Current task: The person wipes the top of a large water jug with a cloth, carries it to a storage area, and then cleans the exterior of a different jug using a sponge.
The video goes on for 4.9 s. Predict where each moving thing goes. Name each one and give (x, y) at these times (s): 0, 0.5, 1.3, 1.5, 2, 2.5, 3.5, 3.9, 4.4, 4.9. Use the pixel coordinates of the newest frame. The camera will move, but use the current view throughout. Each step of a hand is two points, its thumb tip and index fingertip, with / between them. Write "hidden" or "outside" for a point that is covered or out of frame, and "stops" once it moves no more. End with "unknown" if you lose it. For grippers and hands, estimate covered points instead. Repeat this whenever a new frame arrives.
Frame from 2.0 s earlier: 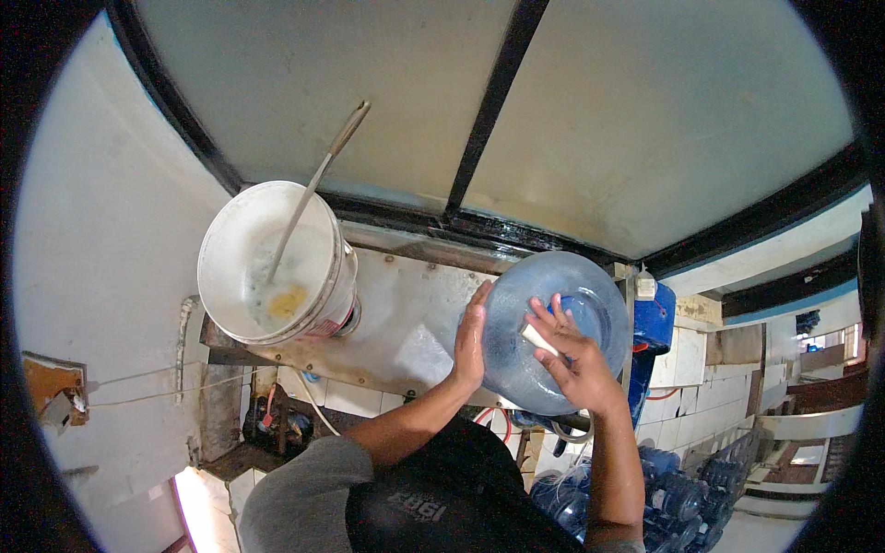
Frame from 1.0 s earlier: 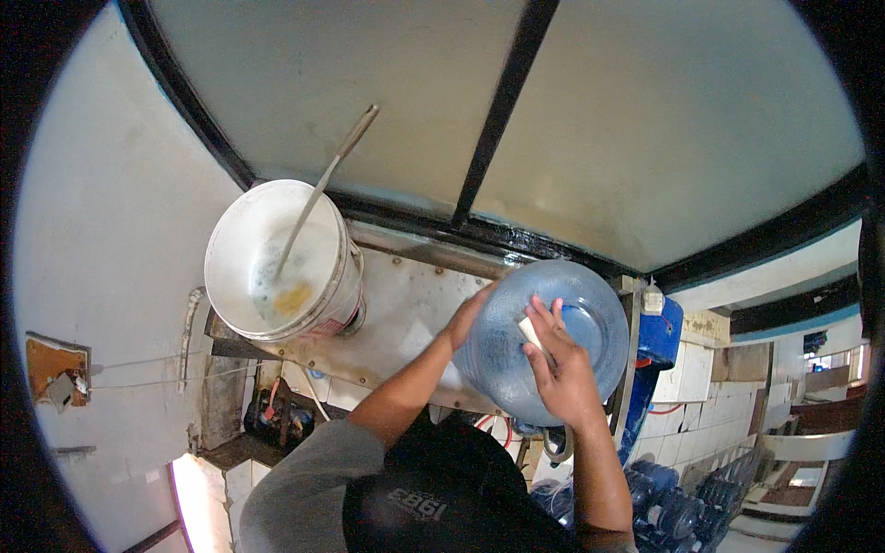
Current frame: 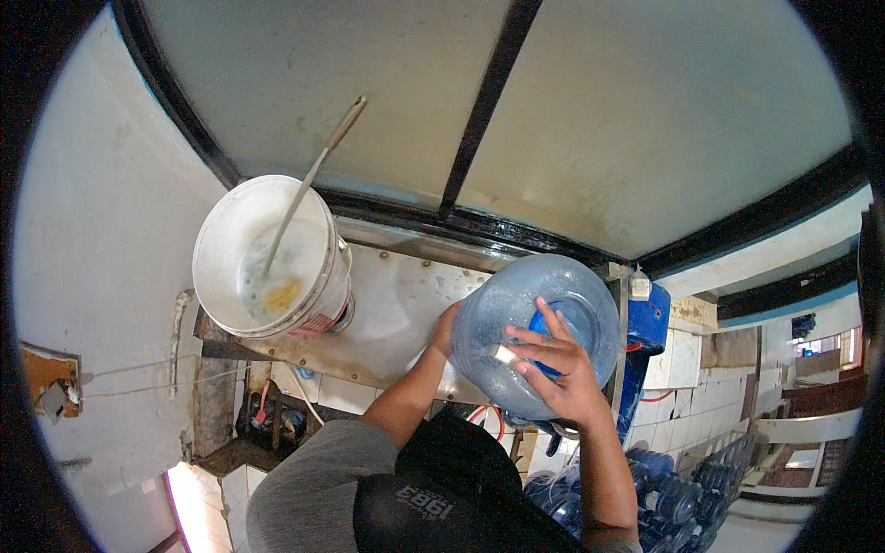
white water hose: (509, 357) (506, 346) (517, 334) (510, 334) (511, 323) (517, 331) (515, 323) (510, 317) (509, 320) (510, 324)
left hand: (462, 303)/(479, 303) (475, 296)/(491, 300) (472, 315)/(479, 294) (485, 283)/(498, 259) (472, 304)/(489, 273) (459, 301)/(474, 301) (460, 321)/(472, 297) (506, 245)/(522, 263) (478, 276)/(498, 281) (459, 296)/(477, 299)
right hand: (520, 368)/(510, 346) (523, 356)/(511, 333) (527, 345)/(517, 318) (521, 345)/(511, 319) (518, 339)/(512, 313) (523, 348)/(514, 324) (521, 340)/(510, 312) stops

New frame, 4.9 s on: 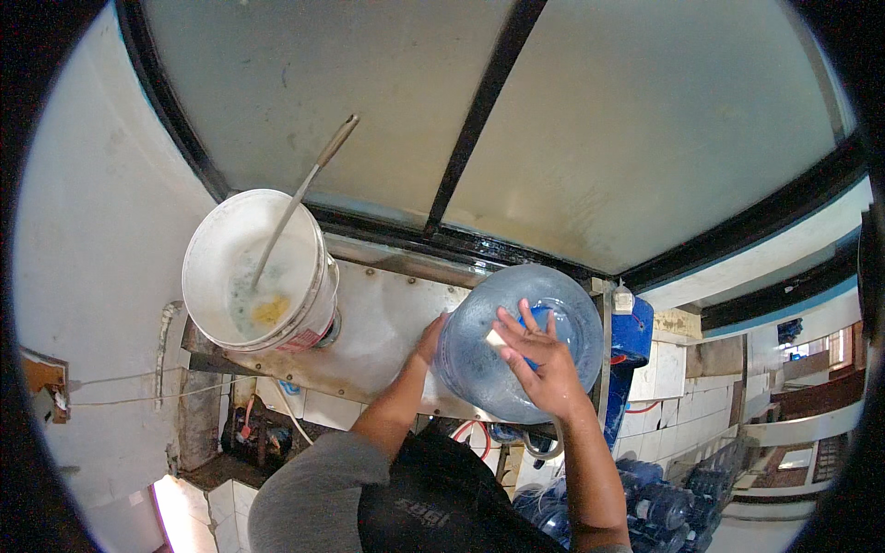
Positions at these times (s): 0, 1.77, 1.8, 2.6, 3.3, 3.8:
white water hose: (496, 339) (503, 324) (506, 317) (507, 323) (511, 340) (512, 333)
left hand: (445, 313)/(462, 316) (434, 339)/(452, 335) (434, 345)/(451, 341) (486, 258)/(512, 260) (451, 310)/(470, 313) (465, 293)/(484, 290)
right hand: (506, 352)/(495, 327) (510, 343)/(501, 312) (512, 340)/(505, 309) (511, 339)/(505, 312) (508, 351)/(504, 320) (510, 345)/(509, 309)

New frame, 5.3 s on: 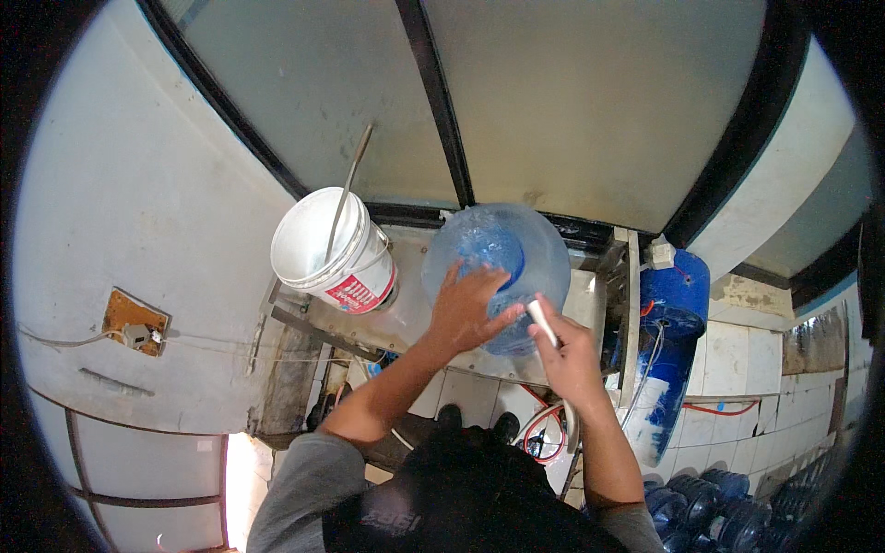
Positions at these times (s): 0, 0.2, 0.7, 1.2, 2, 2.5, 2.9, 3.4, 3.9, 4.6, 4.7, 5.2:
blue water jug with Aqua label: (496, 276) (499, 281) (509, 276) (509, 276) (509, 276) (509, 276) (509, 276) (509, 276) (509, 276) (514, 276) (516, 278) (532, 255)
white water hose: (543, 326) (550, 348) (453, 384) (453, 388) (557, 409) (589, 373) (567, 347) (587, 352) (573, 339) (590, 314) stops
left hand: (514, 313)/(500, 273) (462, 301)/(450, 273) (427, 348)/(458, 362) (426, 362)/(437, 399) (560, 379)/(556, 417) (582, 342)/(595, 356) (564, 378)/(566, 386) (600, 333)/(590, 333) (559, 368)/(562, 361) (454, 230)/(456, 226) (444, 249)/(466, 252) (467, 260)/(485, 261)
right hand: (534, 334)/(536, 302) (537, 349)/(543, 315) (436, 349)/(438, 330) (443, 348)/(447, 347) (579, 374)/(570, 359) (568, 423)/(583, 408) (578, 341)/(585, 333) (565, 427)/(585, 399) (565, 347)/(588, 315) (591, 285)/(580, 271) (588, 297)/(576, 287) (592, 310)/(588, 301)

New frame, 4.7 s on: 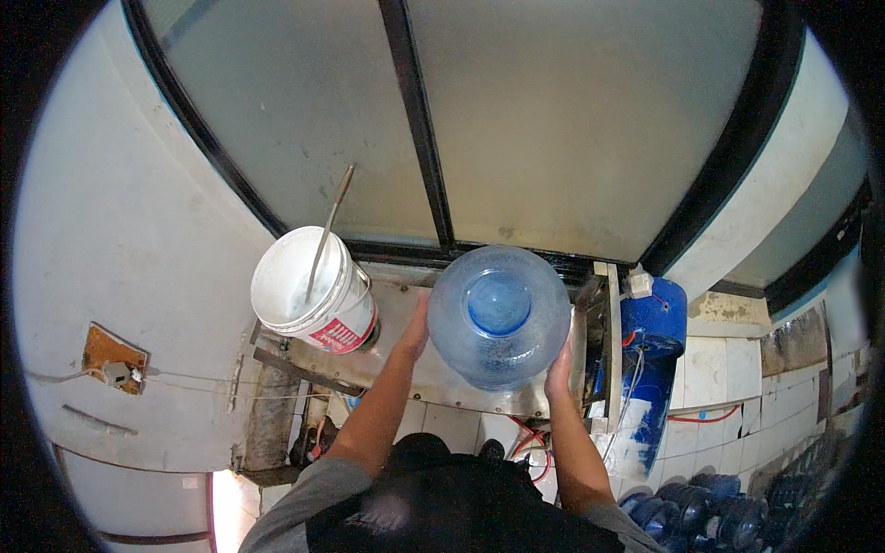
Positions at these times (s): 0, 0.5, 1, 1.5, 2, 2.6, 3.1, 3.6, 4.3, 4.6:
blue water jug with Aqua label: (499, 317) (515, 295) (519, 358) (518, 505) outside outside outside (715, 527) (757, 460) (764, 446)
left hand: (426, 291)/(447, 291) (449, 300)/(466, 299) (475, 334)/(500, 344) (496, 474)/(505, 499) (473, 540)/outside (593, 531)/(601, 548) (679, 506)/(672, 527) (735, 483)/(729, 500) (759, 432)/(755, 449) (775, 420)/(770, 437)
right hand: (570, 331)/(556, 320) (576, 345)/(571, 334) (556, 436)/(567, 426) outside outside outside outside outside (751, 503)/(746, 489) (762, 493)/(756, 481)

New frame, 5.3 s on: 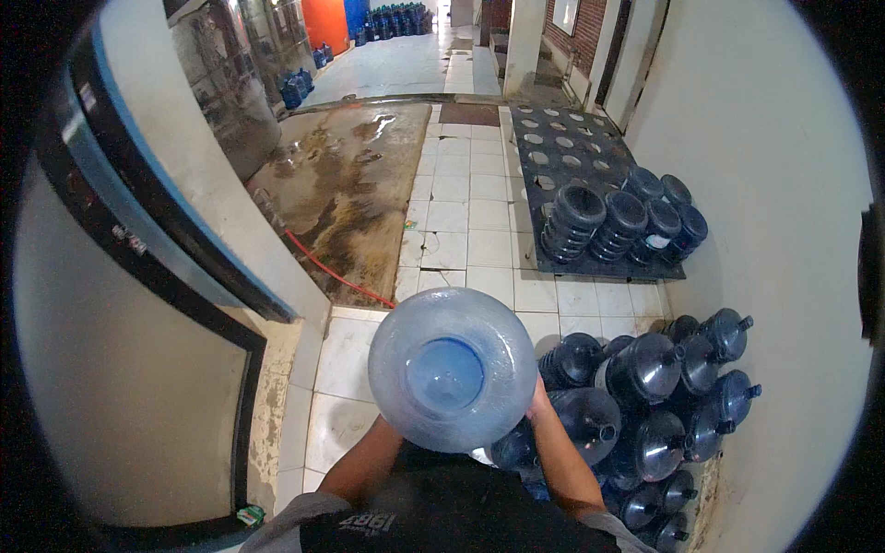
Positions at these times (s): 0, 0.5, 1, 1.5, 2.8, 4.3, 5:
blue water jug with Aqua label: (452, 369) (518, 272) (574, 207) (594, 152) (602, 186) hidden hidden
left hand: (411, 348)/(439, 343) (472, 259)/(493, 263) (526, 190)/(541, 194) (552, 134)/(560, 140) (605, 201)/(588, 191) (572, 354)/(574, 362) (547, 371)/(552, 375)
right hand: (529, 354)/(511, 352) (589, 273)/(572, 268) (616, 211)/(616, 215) (629, 158)/(628, 164) (609, 198)/(614, 199) (492, 254)/(487, 258) (353, 366)/(353, 365)

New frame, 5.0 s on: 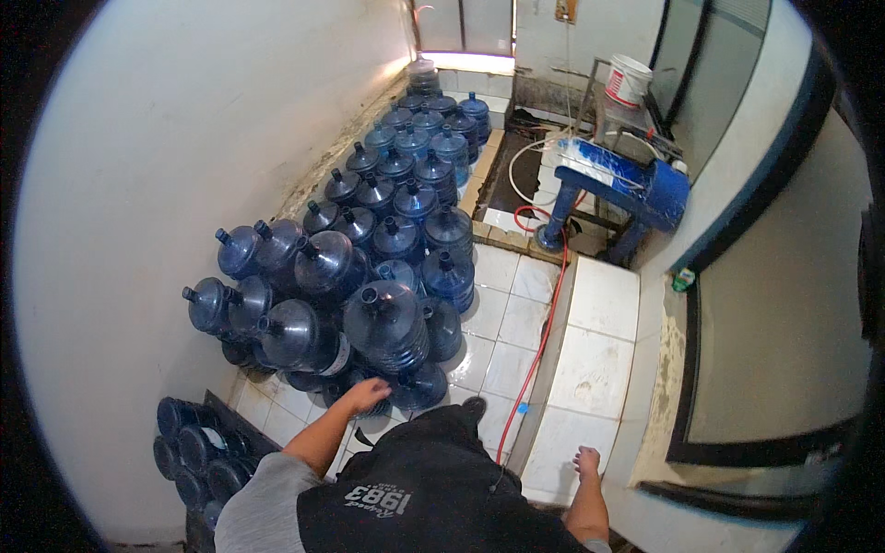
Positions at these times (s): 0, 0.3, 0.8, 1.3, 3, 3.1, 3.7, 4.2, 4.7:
clear grayish water jug: (423, 77) (423, 77) (423, 77) (423, 77) (423, 77) (423, 77) (423, 77) (421, 77) (441, 74)
left hand: (387, 396)/(382, 391) (365, 444)/(364, 438) (516, 244)/(510, 243) (420, 293)/(410, 305) (449, 139)/(446, 149) (455, 128)/(451, 138) (450, 78)/(447, 84) (469, 87)/(468, 92) (463, 81)/(463, 85)
right hand: (577, 450)/(577, 451) (576, 401)/(577, 401) (587, 402)/(585, 408) (575, 238)/(574, 244) (527, 102)/(530, 105) (519, 93)/(520, 96) (504, 90)/(507, 92) (420, 66)/(416, 62) (447, 64)/(450, 63)

